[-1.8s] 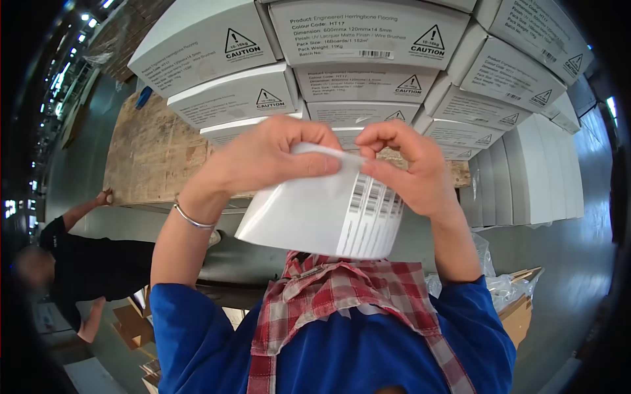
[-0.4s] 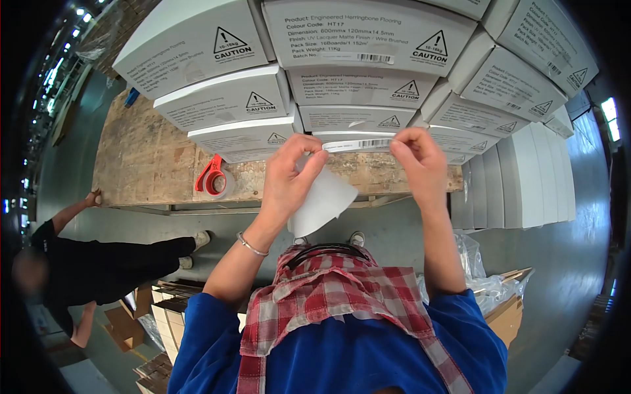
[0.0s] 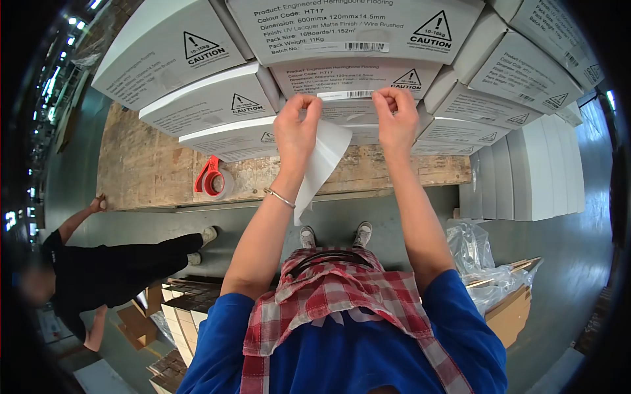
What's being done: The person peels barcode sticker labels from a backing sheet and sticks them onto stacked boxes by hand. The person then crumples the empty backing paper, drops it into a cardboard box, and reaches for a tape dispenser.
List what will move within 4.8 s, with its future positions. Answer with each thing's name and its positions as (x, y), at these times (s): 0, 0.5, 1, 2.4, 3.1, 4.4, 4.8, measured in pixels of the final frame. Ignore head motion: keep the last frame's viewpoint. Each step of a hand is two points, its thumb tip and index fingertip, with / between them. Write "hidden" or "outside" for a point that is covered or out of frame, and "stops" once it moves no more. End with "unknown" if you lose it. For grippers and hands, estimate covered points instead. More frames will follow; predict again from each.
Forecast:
white label backing sheet: (323, 158) (328, 151) (334, 142) (293, 259) (304, 229) (329, 161) (331, 157)
barcode sticker label: hidden hidden hidden (340, 251) (377, 164) (344, 124) (343, 122)
left hand: (318, 104)/(316, 104) (317, 99)/(313, 100) (317, 96)/(312, 100) (322, 224)/(331, 219) (310, 199)/(305, 182) (324, 126)/(321, 128) (325, 124)/(321, 127)
right hand: (376, 97)/(380, 97) (373, 96)/(378, 97) (375, 95)/(382, 98) (348, 234)/(342, 215) (413, 175)/(419, 170) (363, 126)/(368, 125) (363, 123)/(368, 123)

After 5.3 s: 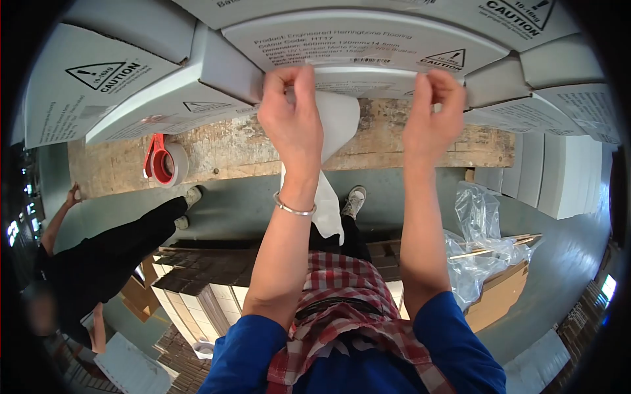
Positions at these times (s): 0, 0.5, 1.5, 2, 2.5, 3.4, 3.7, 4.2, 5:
white label backing sheet: (333, 128) (335, 271) (319, 291) (318, 228) (328, 185) (343, 145) (349, 143) (336, 188) (334, 179)
barcode sticker label: hidden hidden (371, 271) (371, 150) (359, 152) (361, 102) (361, 107) (357, 132) (365, 135)
left hand: (313, 70)/(307, 72) (334, 187)/(348, 176) (332, 253)/(348, 235) (329, 194)/(333, 181) (326, 152)/(320, 148) (334, 108)/(328, 107) (336, 112)/(330, 112) (329, 156)/(325, 147) (332, 146)/(332, 142)
right hand: (411, 71)/(418, 68) (372, 199)/(365, 181) (391, 253)/(397, 246) (415, 163)/(418, 158) (395, 154)/(397, 149) (389, 105)/(393, 102) (391, 105)/(394, 102) (388, 132)/(391, 131) (399, 142)/(403, 138)

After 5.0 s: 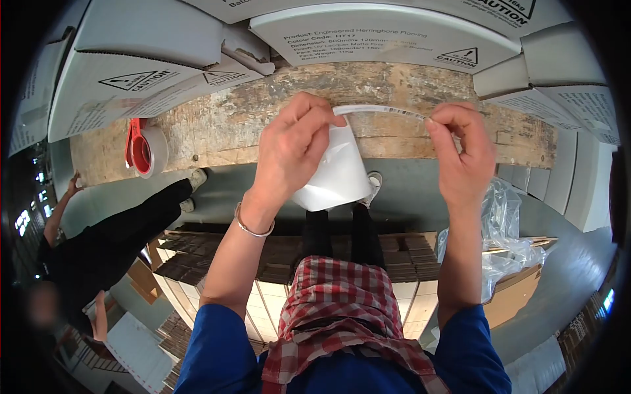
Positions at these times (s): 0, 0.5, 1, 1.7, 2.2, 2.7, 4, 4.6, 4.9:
white label backing sheet: (335, 172) (338, 157) (358, 118) (364, 104) (335, 194) hidden hidden hidden (73, 359)
barcode sticker label: (381, 110) (375, 101) (369, 62) (378, 58) (388, 51) hidden hidden hidden hidden
left hand: (333, 126)/(333, 121) (337, 111)/(334, 108) (336, 69)/(333, 73) (326, 65)/(321, 71) (325, 119)/(334, 95) unknown
right hand: (430, 123)/(436, 118) (423, 113)/(428, 109) (410, 67)/(415, 65) (426, 67)/(434, 67) (485, 105)/(466, 80) unknown

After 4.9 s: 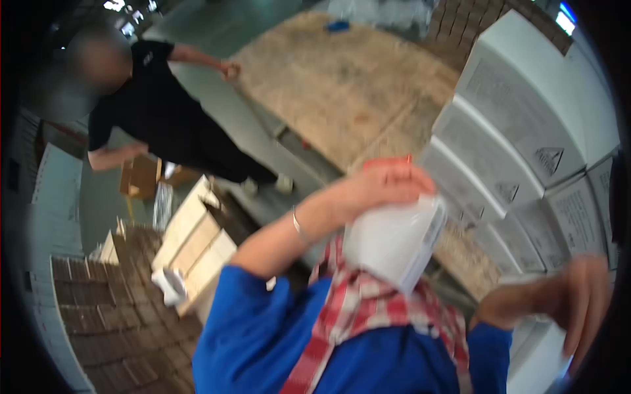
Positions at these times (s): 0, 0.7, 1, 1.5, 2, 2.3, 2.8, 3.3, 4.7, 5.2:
white label backing sheet: (391, 241) (362, 244) (362, 240) (361, 232) (410, 242) (434, 226) (461, 184) (421, 193) (463, 165) (464, 165)
barcode sticker label: hidden hidden hidden hidden (439, 251) (483, 225) (512, 187) (486, 165) (506, 130) (507, 129)
left hand: (420, 205)/(427, 197) (372, 191)/(381, 181) (361, 194)/(372, 185) (385, 190)/(399, 180) (439, 211)/(456, 201) (444, 190)/(452, 183) (466, 168)/(476, 157) (441, 164)/(452, 159) (485, 111)/(480, 110) (486, 110)/(480, 109)
right hand: (552, 295)/(549, 279) (373, 61)/(367, 54) (318, 172)/(314, 116) (411, 218)/(410, 180) (455, 242)/(462, 226) (493, 233)/(502, 230) (526, 201)/(532, 203) (514, 189)/(521, 186) (524, 152)/(527, 154) (524, 151)/(527, 154)

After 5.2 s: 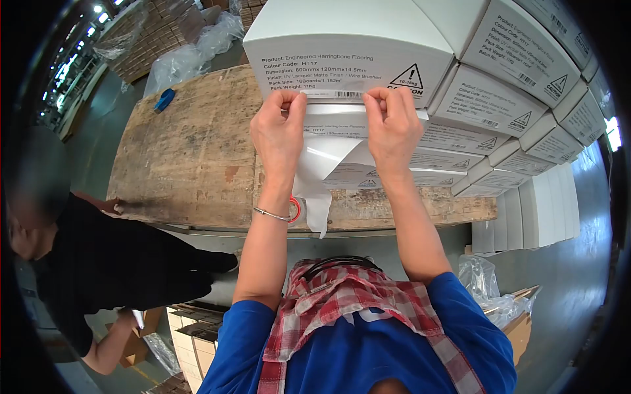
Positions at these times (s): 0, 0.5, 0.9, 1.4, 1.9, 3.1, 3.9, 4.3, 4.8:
white label backing sheet: (319, 165) (308, 173) (302, 222) (312, 259) (311, 284) (288, 244) (315, 206) stops
barcode sticker label: hidden hidden hidden hidden (343, 278) (345, 190) (337, 152) (335, 147) (340, 146)
left hand: (301, 97)/(296, 100) (290, 99)/(283, 105) (305, 140)/(311, 142) (333, 226)/(329, 214) (334, 245)/(343, 243) (304, 218)/(301, 204) (313, 154)/(310, 156) (311, 150)/(308, 153) (306, 151)/(303, 154)
right hand: (370, 97)/(375, 98) (366, 94)/(371, 92) (368, 145)/(356, 131) (344, 240)/(338, 227) (352, 257)/(345, 239) (382, 190)/(386, 186) (361, 155)/(365, 155) (357, 151)/(362, 152) (368, 149)/(374, 150)

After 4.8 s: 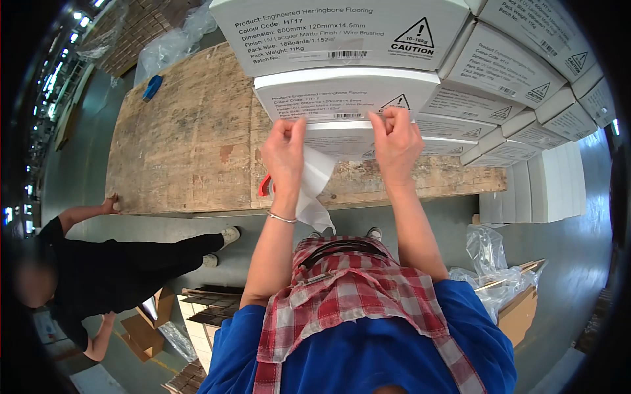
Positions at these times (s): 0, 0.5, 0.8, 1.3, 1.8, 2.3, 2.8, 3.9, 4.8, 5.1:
white label backing sheet: (314, 180) (319, 222) (303, 248) (309, 271) (303, 276) (313, 252) (309, 268) (309, 249) (323, 195) (325, 193)
barcode sticker label: hidden hidden (341, 243) (337, 261) (329, 263) (351, 248) hidden (335, 196) (336, 150) (337, 149)
left hand: (300, 124)/(297, 128) (313, 166)/(318, 160) (313, 206)/(318, 200) (326, 228)/(340, 226) (320, 232)/(334, 230) (309, 220)/(318, 212) (321, 240)/(316, 223) (298, 203)/(295, 202) (314, 153)/(311, 154) (314, 151)/(311, 153)
right hand: (371, 118)/(379, 118) (353, 160)/(352, 144) (343, 231)/(335, 208) (347, 248)/(344, 232) (339, 247)/(334, 234) (374, 227)/(380, 222) unknown

